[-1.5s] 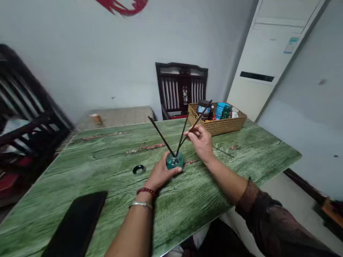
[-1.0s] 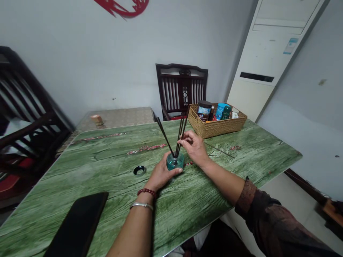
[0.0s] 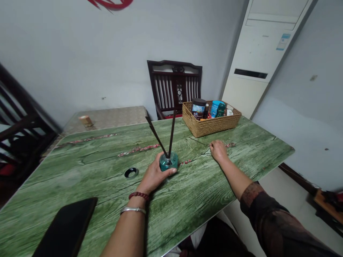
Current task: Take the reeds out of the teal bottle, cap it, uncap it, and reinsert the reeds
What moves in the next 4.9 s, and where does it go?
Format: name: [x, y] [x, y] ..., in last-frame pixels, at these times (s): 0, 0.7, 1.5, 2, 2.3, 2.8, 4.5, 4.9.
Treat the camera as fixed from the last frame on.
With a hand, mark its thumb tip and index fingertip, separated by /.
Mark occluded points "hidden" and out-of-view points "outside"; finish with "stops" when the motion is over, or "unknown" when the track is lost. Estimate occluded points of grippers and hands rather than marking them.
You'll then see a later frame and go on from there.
teal glass bottle: [169, 163] [169, 163] [170, 163] [170, 163] [167, 165] [169, 162] [165, 149] [162, 142]
bunch of dark reeds: [158, 138] [158, 138] [158, 138] [158, 138] [158, 138] [160, 136] [150, 129] [148, 121]
single dark reed: [206, 145] [205, 145] [188, 121] [172, 132] hidden hidden hidden hidden
left hand: [176, 169]/[169, 154] [176, 169]/[170, 155] [176, 170]/[170, 154] [177, 170]/[170, 155] [177, 170]/[170, 156] [176, 169]/[170, 155] [170, 153]/[163, 146] unknown
right hand: [212, 147]/[211, 147] [211, 145]/[209, 146] [178, 134]/[181, 132] [170, 145]/[170, 145] [181, 146]/[179, 143] [234, 166]/[232, 155] [177, 148]/[175, 147] [175, 149]/[174, 147]

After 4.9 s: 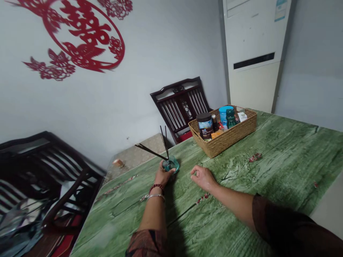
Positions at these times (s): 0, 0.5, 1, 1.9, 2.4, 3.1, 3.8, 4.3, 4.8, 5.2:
teal glass bottle: [176, 176] [170, 167] [170, 167] [170, 167] [172, 168] [181, 197] [185, 190] stops
ring-shaped bottle cap: [150, 226] [150, 226] [150, 226] [150, 226] [150, 226] [150, 226] [150, 226] [150, 226] [156, 218] [156, 220]
bunch of dark reeds: [155, 161] [152, 152] [152, 152] [152, 152] [153, 154] [166, 186] [197, 161] [239, 163] [238, 164] [243, 166]
right hand: [192, 177]/[191, 175] [186, 164]/[182, 152] [192, 170]/[187, 156] [192, 165]/[188, 157] [189, 163]/[187, 158] [177, 201]/[172, 197] [196, 164]/[199, 165] [247, 167]/[248, 164] [243, 167]/[246, 161] [216, 180]/[214, 173]

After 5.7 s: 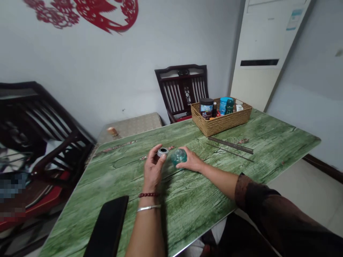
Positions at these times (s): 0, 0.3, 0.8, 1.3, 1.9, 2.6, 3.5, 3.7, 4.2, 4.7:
ring-shaped bottle cap: [163, 152] [176, 149] [179, 150] [180, 150] [179, 151] [175, 148] [178, 149] [179, 150] [180, 149] [177, 152]
left hand: [166, 154]/[161, 145] [178, 153]/[172, 148] [181, 158]/[175, 149] [181, 156]/[172, 144] [183, 154]/[180, 147] [179, 154]/[172, 148] unknown
right hand: [175, 168]/[178, 148] [175, 169]/[177, 150] [175, 168]/[176, 151] [175, 169]/[176, 150] [175, 167]/[176, 152] [174, 169]/[175, 151] [175, 169]/[176, 151] [174, 169]/[176, 151] [175, 169]/[176, 149] [175, 158]/[172, 151]

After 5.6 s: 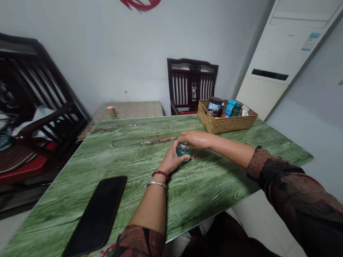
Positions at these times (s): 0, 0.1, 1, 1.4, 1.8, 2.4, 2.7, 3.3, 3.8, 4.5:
left hand: [189, 156]/[184, 141] [190, 156]/[184, 141] [189, 156]/[184, 140] [189, 156]/[184, 140] [189, 156]/[184, 140] [189, 155]/[183, 142] [189, 155]/[183, 141] [168, 141]/[166, 142] [177, 146]/[169, 149] [183, 165]/[165, 174]
right hand: [186, 148]/[178, 147] [185, 149]/[179, 145] [185, 147]/[182, 142] [185, 147]/[183, 142] [183, 148]/[181, 143] [183, 149]/[184, 142] [182, 148]/[180, 140] [193, 140]/[192, 141] [196, 142]/[202, 150] [204, 159]/[214, 163]

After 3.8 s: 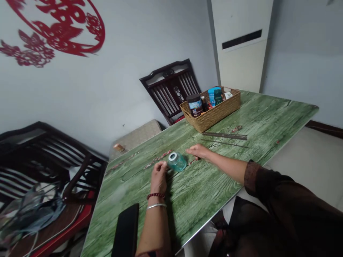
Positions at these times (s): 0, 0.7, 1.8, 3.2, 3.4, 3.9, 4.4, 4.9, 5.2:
left hand: [167, 162]/[164, 165] [175, 178]/[165, 191] [172, 178]/[165, 186] [175, 161]/[172, 151] [175, 161]/[172, 151] [177, 160]/[169, 151] [160, 161]/[163, 150] unknown
right hand: [183, 150]/[194, 153] [192, 166]/[207, 163] [190, 164]/[200, 163] [177, 173]/[176, 157] stops

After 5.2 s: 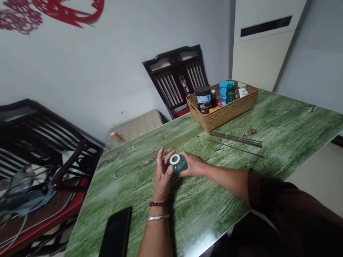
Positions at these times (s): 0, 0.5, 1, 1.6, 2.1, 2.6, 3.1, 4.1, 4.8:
teal glass bottle: [178, 164] [178, 164] [178, 164] [179, 164] [180, 163] [188, 162] [192, 165] [191, 162] [189, 163]
ring-shaped bottle cap: [175, 159] [175, 159] [172, 159] [156, 176] stops
single dark reed: [235, 148] [235, 148] [235, 148] [235, 148] [235, 148] [235, 148] [228, 146] [183, 137] [170, 146]
left hand: [169, 165]/[163, 149] [178, 166]/[166, 148] [177, 163]/[165, 150] [163, 177]/[158, 171] [170, 156]/[162, 150] [196, 164]/[184, 151] [200, 171]/[191, 154] [200, 170]/[190, 153] [198, 168]/[188, 153]

